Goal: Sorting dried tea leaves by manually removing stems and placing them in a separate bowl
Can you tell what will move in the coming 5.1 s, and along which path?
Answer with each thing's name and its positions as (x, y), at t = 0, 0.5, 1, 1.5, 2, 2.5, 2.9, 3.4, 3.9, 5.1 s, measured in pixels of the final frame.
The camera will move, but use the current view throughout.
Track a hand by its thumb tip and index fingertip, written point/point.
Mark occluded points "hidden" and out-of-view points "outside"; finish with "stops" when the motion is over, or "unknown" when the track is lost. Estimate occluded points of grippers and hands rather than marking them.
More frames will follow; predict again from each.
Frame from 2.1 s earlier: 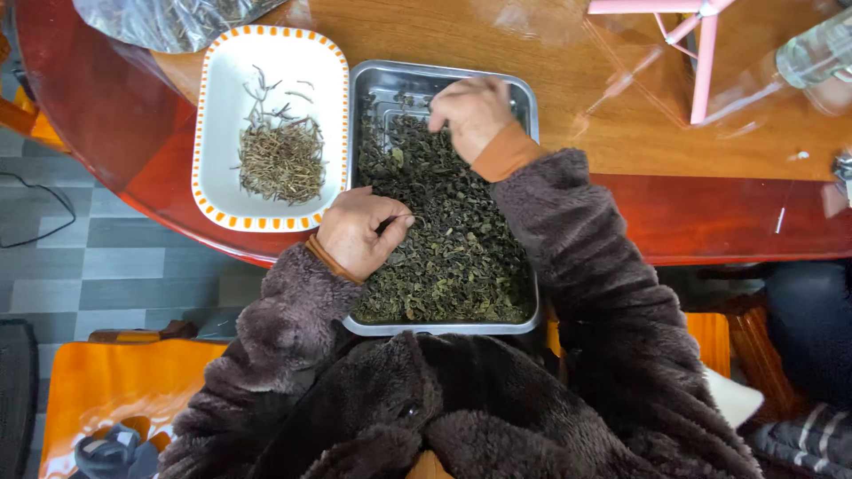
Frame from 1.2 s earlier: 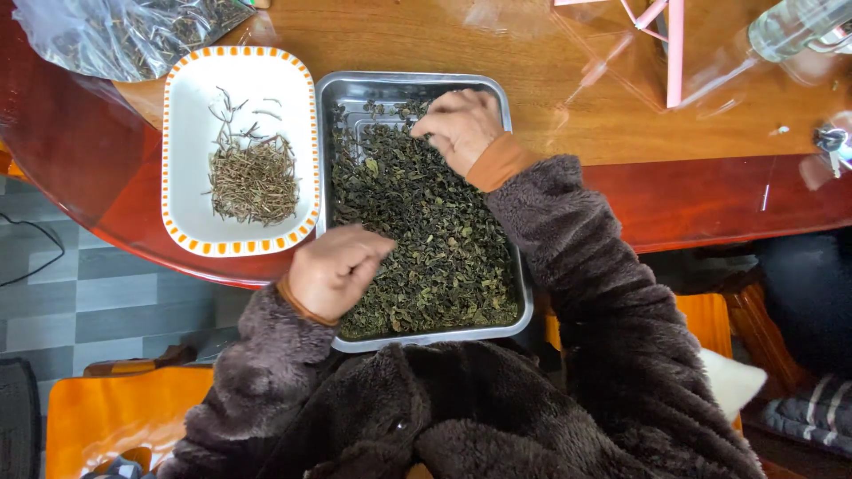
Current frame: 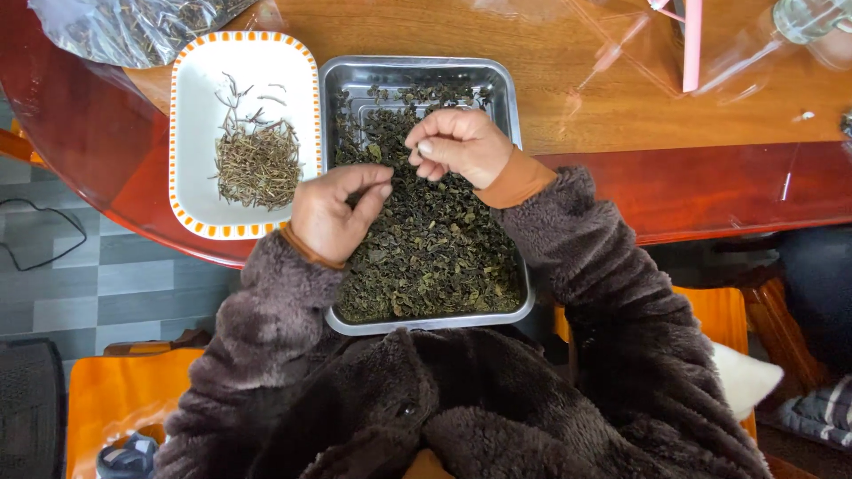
small dried tea stem: (415, 150) (402, 168) hidden hidden hidden hidden hidden hidden hidden hidden
small dried tea stem: hidden hidden hidden hidden hidden hidden (405, 202) (406, 214) (320, 167) hidden
left hand: (386, 185)/(395, 180) (392, 167)/(397, 167) (386, 209)/(389, 204) (387, 210)/(390, 205) (386, 210)/(390, 209) (388, 211)/(392, 196) (399, 204)/(404, 200) (401, 205)/(405, 202) (314, 170)/(306, 170) (382, 222)/(390, 220)
right hand: (420, 146)/(410, 147) (415, 161)/(400, 164) (471, 92)/(461, 102) (445, 90)/(434, 101) (426, 99)/(440, 99) (438, 107)/(440, 118) (409, 195)/(411, 206) (409, 210)/(417, 220) (408, 145)/(408, 154) (391, 116)/(383, 112)

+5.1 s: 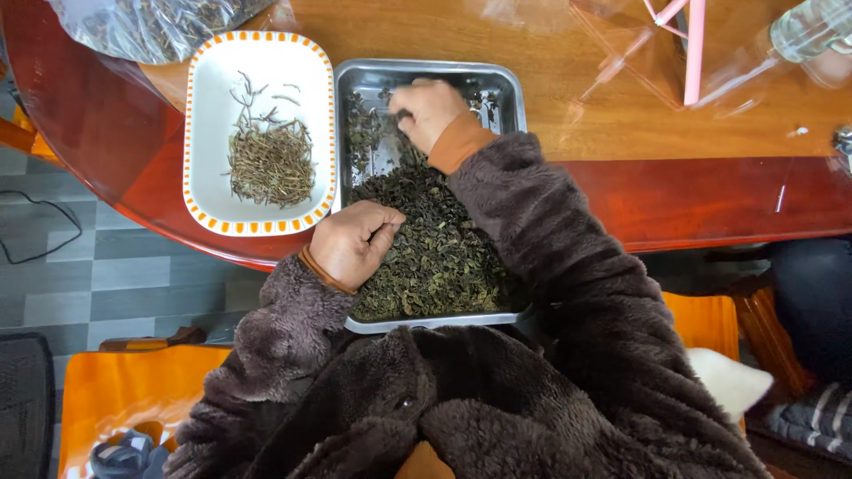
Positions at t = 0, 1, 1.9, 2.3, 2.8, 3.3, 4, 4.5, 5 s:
pile of dried green tea leaves: (431, 232) (425, 230) (424, 234) (428, 231) (447, 215) (438, 216) (435, 217) stops
left hand: (394, 223)/(402, 220) (392, 225)/(400, 221) (389, 223)/(399, 224) (391, 222)/(400, 220) (394, 161)/(415, 136) (371, 151)/(397, 148) (368, 143)/(392, 117) (385, 205)/(406, 195) (380, 213)/(406, 194)
right hand: (402, 119)/(395, 115) (402, 130)/(385, 139) (377, 133)/(361, 136) (386, 131)/(393, 131) (477, 134)/(455, 121) (463, 149)/(455, 142) (471, 144)/(453, 130) (458, 148)/(443, 155) (415, 124)/(404, 126)

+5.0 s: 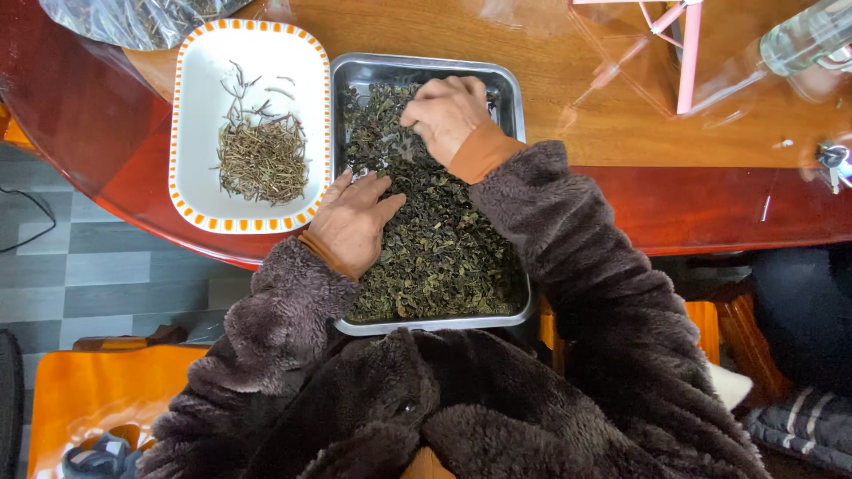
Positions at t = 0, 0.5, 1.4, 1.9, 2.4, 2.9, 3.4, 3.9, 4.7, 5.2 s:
right hand: (413, 125)/(402, 126) (376, 126)/(377, 132) (451, 139)/(454, 124) (406, 149)/(409, 141) (412, 153)/(408, 145) (446, 168)/(430, 180) (471, 127)/(457, 132) (432, 142)/(425, 141) (422, 142)/(420, 142) (445, 132)/(442, 139)

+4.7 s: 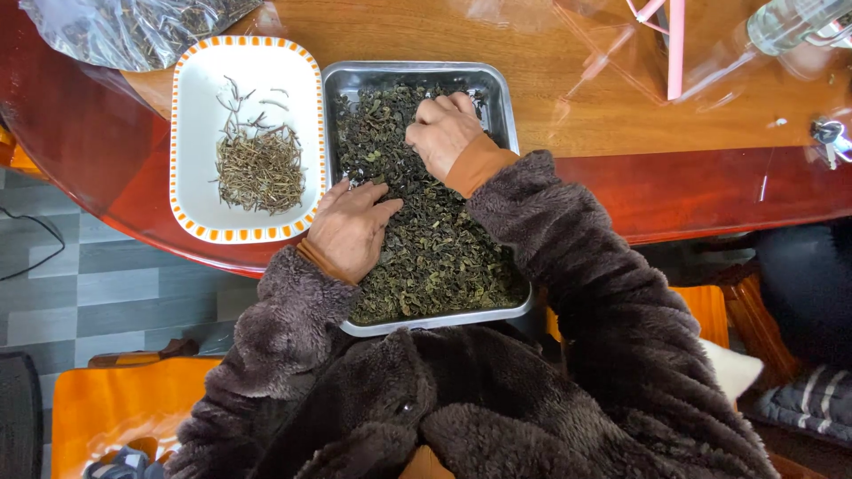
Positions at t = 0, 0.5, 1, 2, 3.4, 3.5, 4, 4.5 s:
small dried tea stem: hidden hidden hidden hidden (400, 189) (368, 180) hidden hidden
left hand: (381, 218)/(400, 204) (381, 219)/(400, 206) (379, 226)/(400, 203) (381, 228)/(401, 203) (394, 182)/(386, 180) (358, 170)/(355, 171) (287, 148)/(286, 148) (404, 221)/(405, 210)
right hand: (414, 142)/(413, 143) (436, 131)/(434, 138) (478, 122)/(451, 128) (478, 116)/(472, 118) (406, 179)/(405, 190) (414, 152)/(404, 155) (413, 142)/(401, 126) (435, 111)/(425, 111)

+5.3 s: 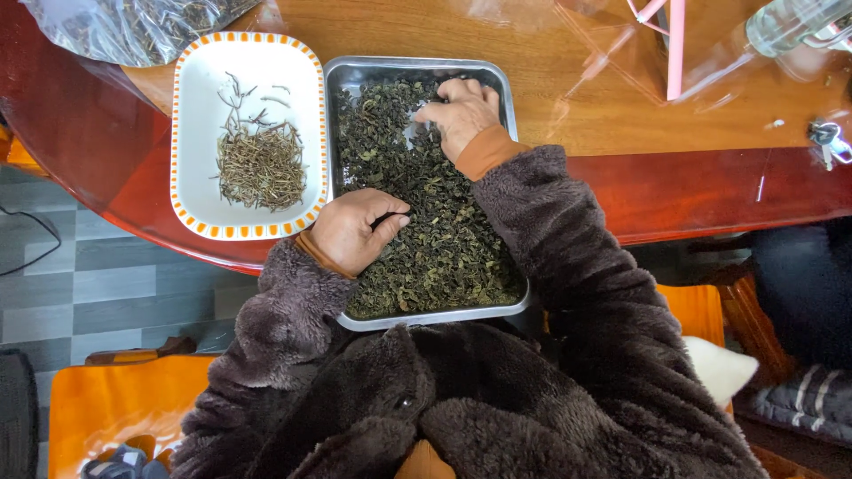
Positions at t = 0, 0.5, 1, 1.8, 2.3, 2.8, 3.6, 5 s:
small dried tea stem: hidden hidden hidden hidden hidden hidden (410, 156) (397, 170)
left hand: (407, 219)/(407, 207) (405, 219)/(407, 209) (405, 218)/(407, 209) (402, 207)/(402, 190) (382, 198)/(388, 193) (391, 225)/(393, 228) (385, 203)/(391, 201) (399, 178)/(397, 171)
right hand: (444, 129)/(415, 121) (417, 88)/(400, 96) (414, 109)/(405, 102) (425, 122)/(425, 130) (435, 137)/(431, 140) (386, 150)/(388, 146) (416, 147)/(409, 152) (397, 151)/(391, 155)

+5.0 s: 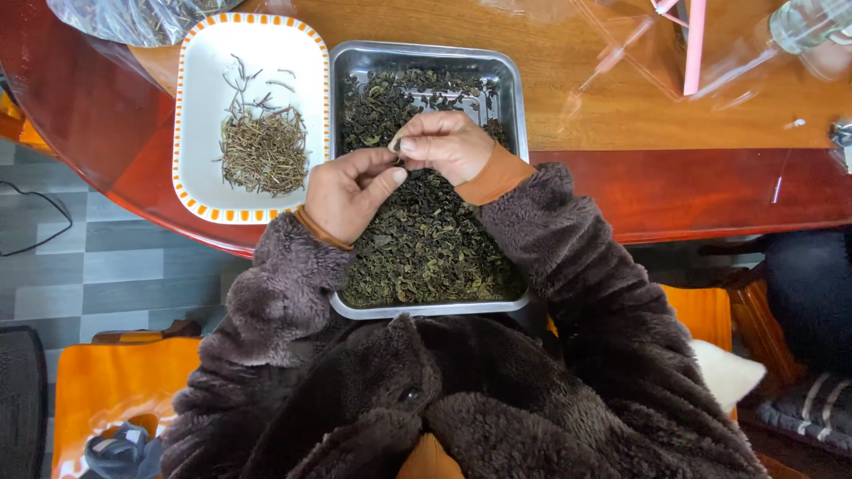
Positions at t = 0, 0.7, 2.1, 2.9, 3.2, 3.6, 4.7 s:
left hand: (401, 166)/(399, 160) (368, 175)/(364, 192) (363, 185)/(365, 191) (379, 210)/(386, 215) (380, 214)/(382, 220) (382, 219)/(387, 209) (383, 218)/(387, 210)
right hand: (401, 139)/(394, 143) (426, 115)/(404, 102) (464, 100)/(435, 108) (439, 151)/(438, 156) (446, 142)/(431, 149) (464, 118)/(436, 97) (425, 113)/(416, 112)

